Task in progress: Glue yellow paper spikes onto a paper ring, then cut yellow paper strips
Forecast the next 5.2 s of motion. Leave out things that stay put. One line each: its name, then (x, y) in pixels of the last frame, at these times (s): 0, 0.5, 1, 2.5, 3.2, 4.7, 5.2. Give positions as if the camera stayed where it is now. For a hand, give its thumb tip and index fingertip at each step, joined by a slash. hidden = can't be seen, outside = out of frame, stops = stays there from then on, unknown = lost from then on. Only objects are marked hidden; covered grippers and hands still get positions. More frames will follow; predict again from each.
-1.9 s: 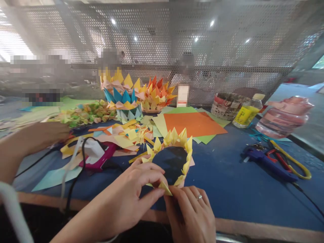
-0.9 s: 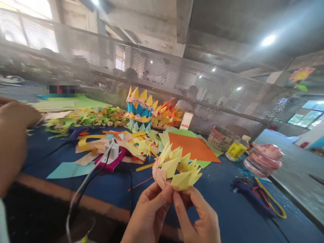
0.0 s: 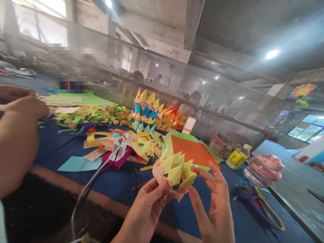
yellow and peach paper crown: (174, 173) (175, 173) (174, 173) (198, 138) (196, 138) (191, 140) (195, 138)
left hand: (169, 181)/(169, 179) (173, 184)/(172, 187) (175, 187)/(174, 191) (180, 136)/(183, 137) (187, 141)/(189, 142) (187, 142)/(190, 142) (184, 139)/(187, 139)
right hand: (194, 187)/(210, 165) (181, 183)/(199, 159) (178, 186)/(189, 163) (212, 147)/(207, 144) (210, 149)/(206, 145) (200, 150)/(196, 147) (210, 149)/(204, 147)

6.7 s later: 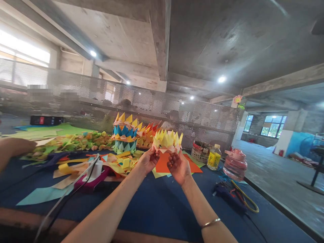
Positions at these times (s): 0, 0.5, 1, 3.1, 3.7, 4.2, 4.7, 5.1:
right hand: (179, 150)/(174, 150) (182, 150)/(178, 149) (184, 149)/(181, 148) (180, 150)/(175, 150) (174, 152)/(173, 152) (173, 151)/(172, 151) (175, 152)/(175, 151) (177, 149)/(178, 148)

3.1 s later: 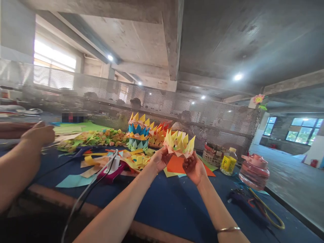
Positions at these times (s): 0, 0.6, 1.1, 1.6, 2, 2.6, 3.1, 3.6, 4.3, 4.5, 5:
yellow and peach paper crown: (179, 144) (179, 145) (179, 142) (182, 143) (185, 141) (157, 106) (150, 115) (150, 117) (149, 120) stops
right hand: (192, 152)/(187, 152) (186, 153)/(185, 153) (185, 152)/(184, 152) (187, 153)/(187, 152) (189, 150)/(190, 150) (162, 111)/(162, 113) (154, 117)/(155, 118) unknown

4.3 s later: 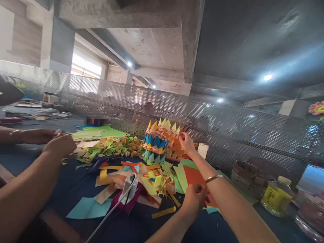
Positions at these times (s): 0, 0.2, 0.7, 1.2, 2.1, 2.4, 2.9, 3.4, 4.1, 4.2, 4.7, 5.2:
orange paper sheet: (197, 182) (197, 182) (197, 182) (197, 182) (197, 182) (197, 182) (197, 182) (197, 182) (197, 182) (197, 182) (229, 194) (233, 194)
left hand: (207, 183)/(209, 194) (199, 177)/(200, 181) (211, 188)/(211, 191) (217, 202)/(213, 207) (225, 207)/(214, 205) (226, 207)/(215, 206) (222, 197)/(211, 197) (226, 207)/(216, 206) (178, 170)/(178, 171) (176, 172)/(176, 167) (184, 173)/(182, 173) (192, 175)/(190, 176)
right hand: (178, 136)/(179, 134) (185, 149)/(185, 147) (209, 191)/(206, 188) (213, 200)/(211, 197) (213, 203)/(212, 199) (213, 202)/(211, 200) (218, 199)/(212, 200) (213, 201)/(211, 199) (202, 197)/(202, 193) (195, 197)/(197, 191) (198, 195)/(200, 190) unknown

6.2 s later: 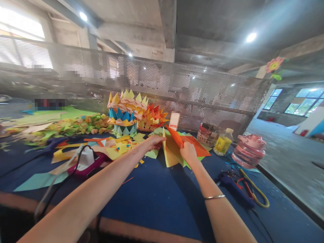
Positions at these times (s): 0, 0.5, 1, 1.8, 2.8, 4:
yellow paper sheets: (170, 152) (169, 144) (169, 133) (155, 99) hidden hidden
large light blue paper sheet: hidden hidden hidden (175, 14) hidden (164, 130)
orange paper sheet: (186, 142) (186, 144) (188, 141) (182, 144) hidden (197, 154)
light green paper sheets: (177, 148) (178, 150) (181, 145) (170, 132) stops
right hand: (178, 147)/(181, 144) (173, 152)/(176, 148) (181, 146)/(184, 143) (171, 145)/(172, 141) (197, 137)/(196, 137) (190, 137)/(186, 133)

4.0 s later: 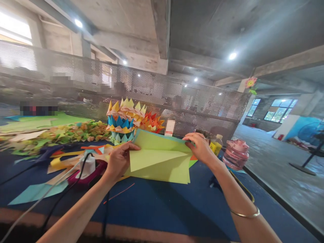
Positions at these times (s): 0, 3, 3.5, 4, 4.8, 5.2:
yellow paper sheets: (160, 162) (148, 158) hidden hidden (143, 124) (140, 120)
large light blue paper sheet: (165, 137) hidden (155, 187) (148, 193) stops
orange paper sheet: (193, 157) (193, 157) (193, 157) (193, 157) (193, 157) (175, 147)
left hand: (138, 153)/(139, 151) (143, 149)/(144, 151) unknown

